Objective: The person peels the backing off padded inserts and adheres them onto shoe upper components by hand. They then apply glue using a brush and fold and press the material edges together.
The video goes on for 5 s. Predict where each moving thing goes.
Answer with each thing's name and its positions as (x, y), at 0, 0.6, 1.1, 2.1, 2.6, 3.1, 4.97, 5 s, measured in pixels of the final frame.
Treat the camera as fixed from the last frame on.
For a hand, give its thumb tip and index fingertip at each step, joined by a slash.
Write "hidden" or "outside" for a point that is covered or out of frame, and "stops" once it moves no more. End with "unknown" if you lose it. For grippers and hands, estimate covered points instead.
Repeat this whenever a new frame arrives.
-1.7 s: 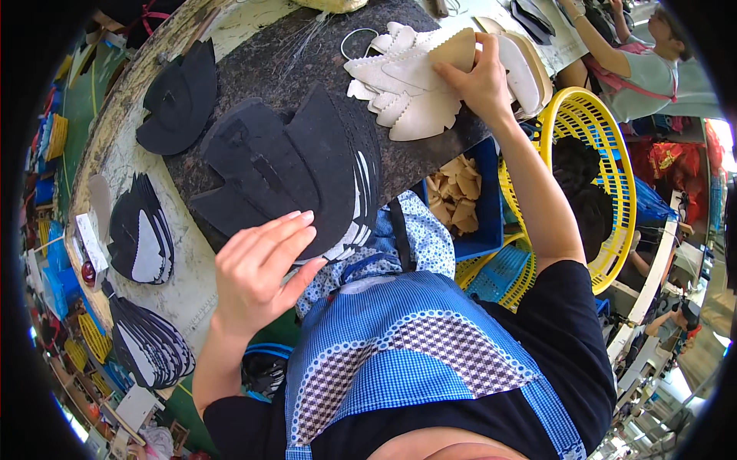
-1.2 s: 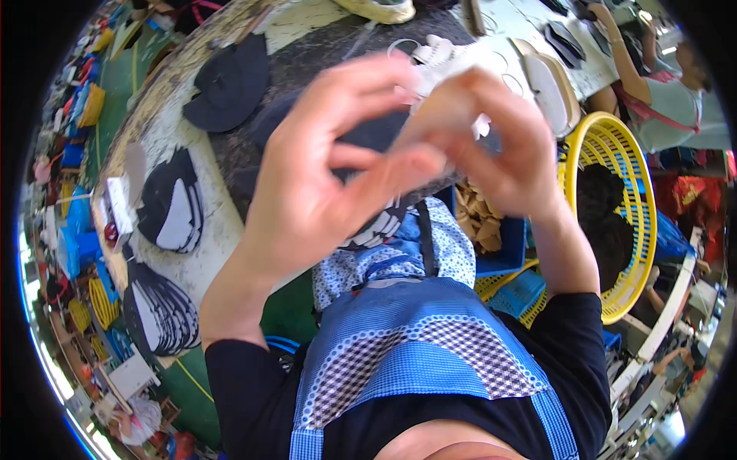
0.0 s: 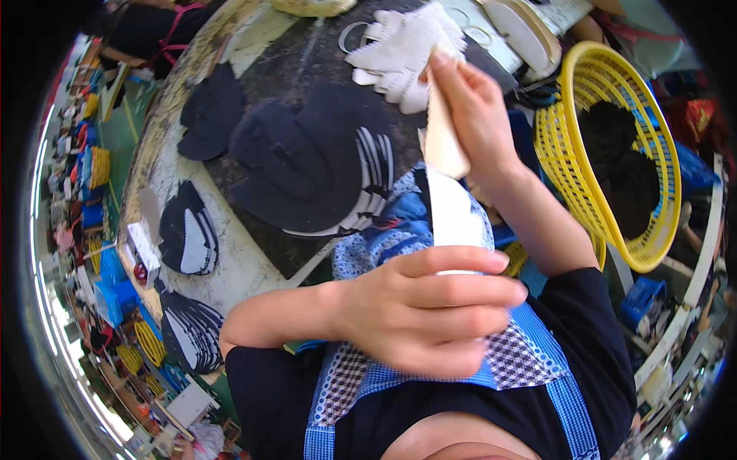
white serrated padded insert: (451, 219) (362, 260) (333, 186) (357, 186) hidden hidden hidden hidden
white serrated padded insert: hidden hidden hidden (428, 45) (419, 47) (400, 28) (318, 253) (293, 252)
black shoe upper: (211, 113) (211, 113) (230, 117) (291, 135) (307, 154) (305, 147) stops
tan backing paper: hidden hidden hidden hidden hidden hidden (527, 134) (528, 152)
left hand: (477, 343)/(472, 348) (381, 306)/(359, 213) (314, 198)/(300, 199) (316, 205)/(316, 186) (349, 233)/(332, 204) (413, 189)/(422, 153) (229, 266)/(265, 275) (153, 223)/(213, 250)
right hand: (434, 59)/(416, 85) (406, 269)/(400, 261) (362, 162)/(392, 146) (448, 49)/(434, 19) (442, 45)/(428, 22) (436, 50)/(431, 45) (517, 99)/(517, 101) (532, 118)/(537, 117)

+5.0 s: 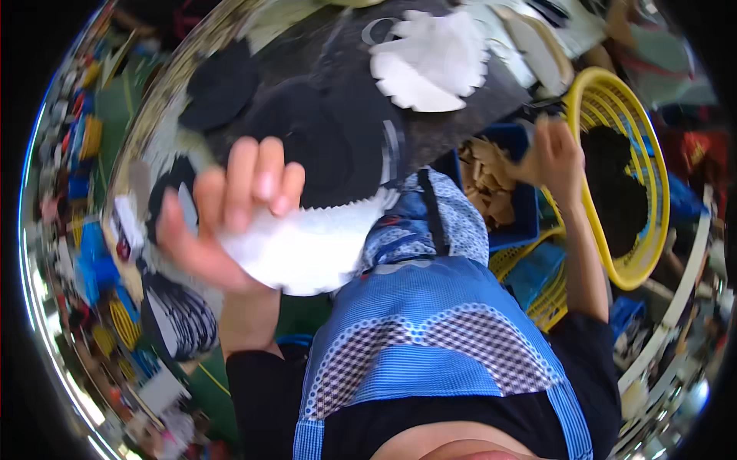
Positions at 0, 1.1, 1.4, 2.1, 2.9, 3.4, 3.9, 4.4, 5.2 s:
white serrated padded insert: (305, 245) (359, 179) (348, 189) hidden hidden hidden hidden hidden hidden
white serrated padded insert: hidden hidden (404, 88) (317, 62) (361, 251) (414, 226) (285, 256) (344, 179) (340, 191)
black shoe upper: (221, 86) (221, 86) (214, 93) (309, 148) stops
tan backing paper: hidden hidden hidden hidden hidden (406, 113) (471, 172) hidden hidden
left hand: (150, 202)/(214, 238) (314, 184)/(297, 183) (235, 117)/(226, 99) (382, 163)/(370, 102) (389, 210)/(381, 171) (415, 209)/(422, 225) (178, 199)/(262, 223) (312, 197)/(291, 167) (225, 128)/(221, 110)
right hand: (534, 131)/(538, 130) (379, 211)/(364, 184) (441, 95)/(444, 76) (426, 82)/(409, 61) (421, 218)/(424, 226) (406, 133)/(381, 149) (501, 171)/(493, 158) (373, 151)/(391, 143) (428, 116)/(424, 90)

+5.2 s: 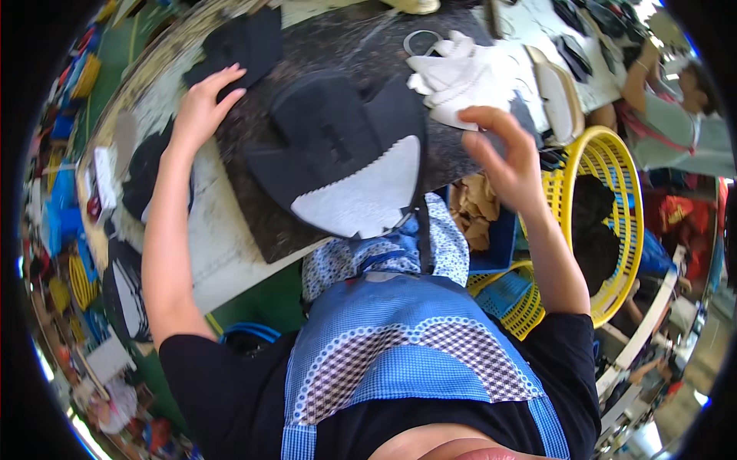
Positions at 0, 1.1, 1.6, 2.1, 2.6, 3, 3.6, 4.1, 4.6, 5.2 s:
white serrated padded insert: hidden hidden hidden hidden (485, 108) (485, 107) (440, 181) (471, 212) (421, 285) (399, 261)
black shoe upper: (240, 52) (366, 136) outside (338, 38) stops
black shoe upper: hidden (231, 43) (231, 43) (239, 42) (343, 145) (358, 156) (346, 140) stops
left hand: (239, 89)/(240, 69) (358, 100)/(330, 19) (180, 52)/(164, 41) (256, 66)/(248, 72) (358, 213)/(366, 197) (374, 243)/(374, 230) (420, 188)/(421, 172) (442, 258)/(468, 275) (361, 378)/(360, 305) (349, 272)/(337, 177)
right hand: (462, 143)/(463, 116) (443, 119)/(416, 91) outside (414, 34)/(433, 15) (508, 97)/(519, 85) (493, 97)/(517, 85) (466, 179)/(467, 165) (479, 195)/(468, 210) (548, 126)/(529, 128) (445, 252)/(434, 241)

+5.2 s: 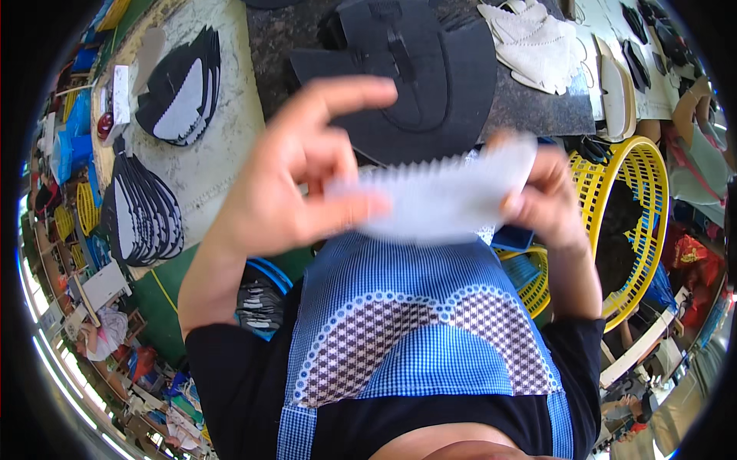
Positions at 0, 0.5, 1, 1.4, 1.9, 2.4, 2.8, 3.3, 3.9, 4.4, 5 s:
white serrated padded insert: (438, 200) (421, 127) (417, 129) (417, 129) hidden hidden hidden hidden hidden hidden hidden
white serrated padded insert: hidden hidden (542, 66) (531, 66) (590, 58) (497, 156) (530, 211) (454, 113) (430, 226) (416, 133) (436, 130)
black upper with orange stitching: hidden hidden outside outside (404, 57) stops
left hand: (377, 204)/(381, 94) (375, 125)/(346, 113) (284, 9)/outside (288, 37)/outside (433, 177)/(444, 119) (496, 142)/(490, 127) (515, 205)/(561, 201) (513, 230)/(500, 234) (442, 272)/(487, 168) (373, 113)/(353, 99) (386, 154)/(416, 138)
right hand: (490, 200)/(476, 188) (478, 118)/(520, 116) (575, 92)/(568, 97) (542, 61)/(569, 55) (624, 65)/(613, 63) (539, 151)/(528, 140) (531, 190)/(518, 198) (538, 82)/(504, 85) (442, 269)/(435, 242) (453, 133)/(473, 136) (499, 96)/(490, 90)

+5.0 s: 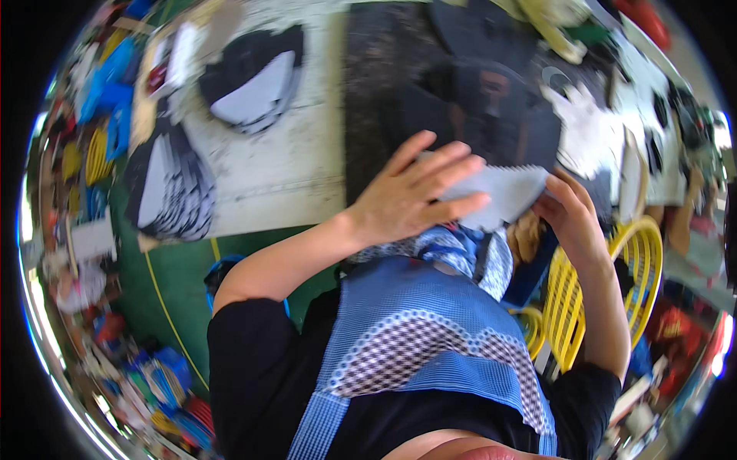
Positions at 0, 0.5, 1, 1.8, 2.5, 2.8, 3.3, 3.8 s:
white serrated padded insert: (495, 193) (475, 152) (259, 68) (252, 63) stops
black shoe upper: (484, 29) (484, 29) (484, 29) (478, 105) (483, 163) (507, 172) (508, 180) (510, 179)
black upper with orange stitching: (486, 121) (439, 63) (246, 31) stops
stack of black uppers with white inserts: (484, 144) (438, 96) (262, 59) (256, 54) stops
left hand: (449, 203)/(485, 198) (423, 252)/(448, 160) (236, 79)/(233, 74) (479, 47)/(459, 12) (470, 135)/(464, 124) (446, 187)/(454, 179) (457, 190)/(461, 191) (462, 178)/(460, 190)
right hand: (551, 177)/(539, 167) (523, 122)/(496, 108) (306, 58)/(350, 36) (526, 88)/(520, 67) (494, 139)/(498, 121) (469, 197)/(480, 190) (482, 188)/(479, 184) (504, 181)/(503, 180)

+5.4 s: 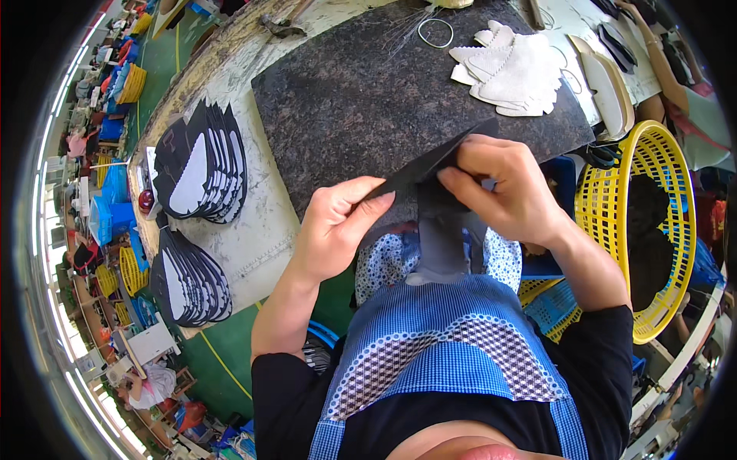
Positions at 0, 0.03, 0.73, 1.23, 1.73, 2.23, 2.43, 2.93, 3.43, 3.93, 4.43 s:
black shoe upper: (435, 178) (435, 177) (396, 136) (388, 128) (378, 145) (383, 135) (358, 123) (360, 125) (362, 127) (372, 137) (378, 133)
left hand: (391, 193)/(400, 183) (392, 192)/(403, 182) (365, 149)/(377, 140) (372, 186)/(371, 170) (362, 183)/(363, 167) (367, 177)/(366, 161) (351, 173)/(345, 156) (339, 179)/(326, 156) (368, 166)/(367, 160) (378, 192)/(392, 168) (403, 159)/(399, 148)
right hand: (442, 180)/(464, 179) (445, 177)/(467, 177) (406, 149)/(409, 130) (409, 209)/(400, 186) (405, 206)/(382, 183) (402, 195)/(385, 173) (399, 191)/(383, 172) (428, 147)/(443, 116) (425, 119)/(424, 89) (415, 167)/(411, 156) (424, 163)/(419, 160)

